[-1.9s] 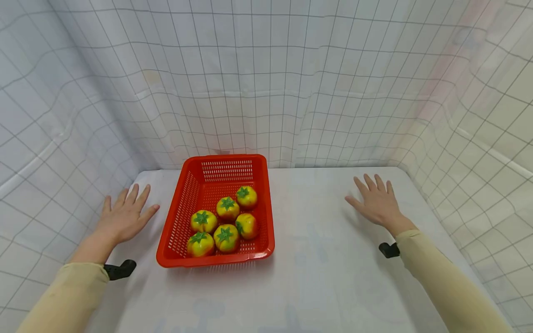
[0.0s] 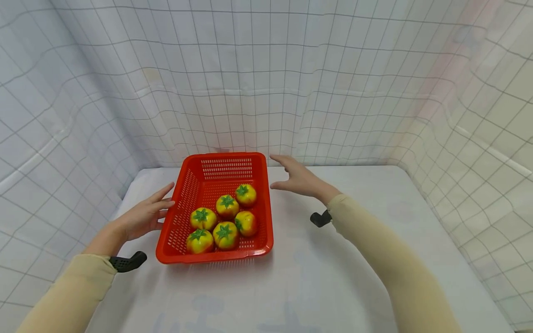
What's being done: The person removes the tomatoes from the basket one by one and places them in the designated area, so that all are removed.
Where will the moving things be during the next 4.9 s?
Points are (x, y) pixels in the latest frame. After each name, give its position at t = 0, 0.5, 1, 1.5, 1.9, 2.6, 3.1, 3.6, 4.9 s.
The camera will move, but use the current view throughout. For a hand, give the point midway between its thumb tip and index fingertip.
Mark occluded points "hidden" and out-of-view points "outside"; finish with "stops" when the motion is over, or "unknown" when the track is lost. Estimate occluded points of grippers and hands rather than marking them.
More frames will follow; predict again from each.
yellow-red tomato: (246, 195) (246, 195) (246, 195) (246, 195) (246, 195) (246, 195) (246, 195) (246, 194) (253, 166)
right hand: (262, 171) (251, 172) (244, 172) (235, 180) (233, 185) (234, 189) (235, 192) (236, 195) (243, 168)

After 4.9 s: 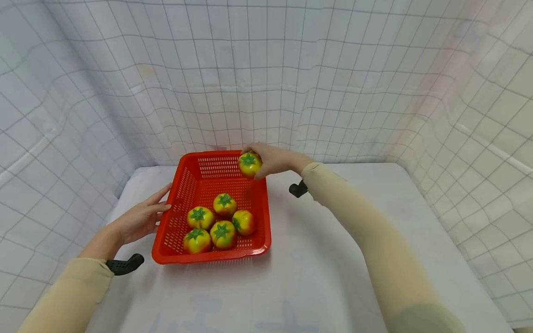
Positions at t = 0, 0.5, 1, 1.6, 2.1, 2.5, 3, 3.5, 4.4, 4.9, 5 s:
yellow-red tomato: (251, 165) (280, 154) (302, 159) (312, 171) (312, 180) stops
right hand: (241, 167) (270, 156) (291, 160) (300, 171) (300, 179) (300, 180) (301, 180) (299, 180) (305, 177) (314, 160) (311, 160)

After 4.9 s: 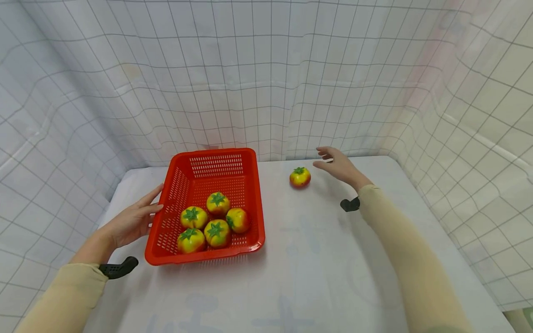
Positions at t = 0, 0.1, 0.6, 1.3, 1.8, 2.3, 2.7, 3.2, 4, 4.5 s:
yellow-red tomato: (238, 220) (238, 220) (238, 220) (238, 220) (238, 220) (237, 220) (236, 220) (235, 219) (230, 200) (238, 187)
right hand: (306, 156) (303, 156) (279, 162) (234, 196) (228, 215) (227, 224) (228, 223) (227, 221) (222, 201) (229, 190)

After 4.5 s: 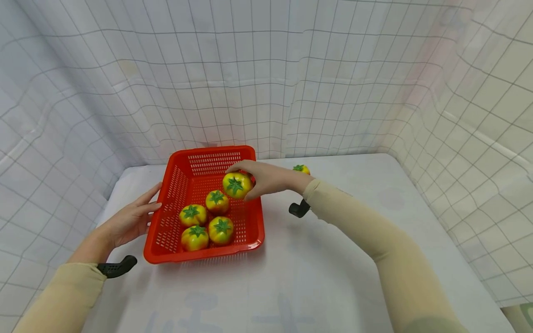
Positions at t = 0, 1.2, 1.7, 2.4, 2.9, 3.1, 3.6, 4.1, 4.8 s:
yellow-red tomato: (237, 185) (298, 156) (318, 158) (328, 167) (328, 173) stops
right hand: (228, 188) (287, 158) (308, 158) (318, 167) (317, 173) stops

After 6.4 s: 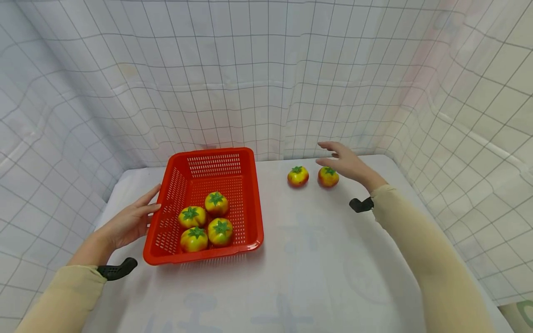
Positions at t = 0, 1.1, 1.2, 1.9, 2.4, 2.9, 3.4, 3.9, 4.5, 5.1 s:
yellow-red tomato: (217, 203) (217, 203) (217, 203) (217, 203) (217, 203) (217, 203) (217, 203) (216, 204) (215, 204) (221, 183)
right hand: (309, 153) (232, 178) (228, 182) (210, 190) (211, 197) (210, 202) (209, 204) (209, 207) (206, 207) (215, 185)

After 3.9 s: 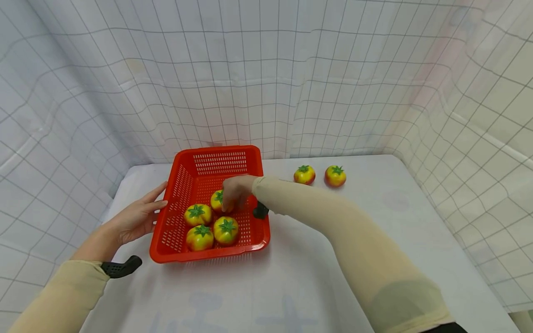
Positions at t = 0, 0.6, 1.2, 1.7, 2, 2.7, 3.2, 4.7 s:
yellow-red tomato: (222, 202) (220, 202) (227, 181) (253, 163) (272, 153) (330, 149) (351, 152) (364, 173)
right hand: (215, 205) (212, 205) (221, 183) (244, 163) (262, 153) (322, 146) (344, 150) (356, 170)

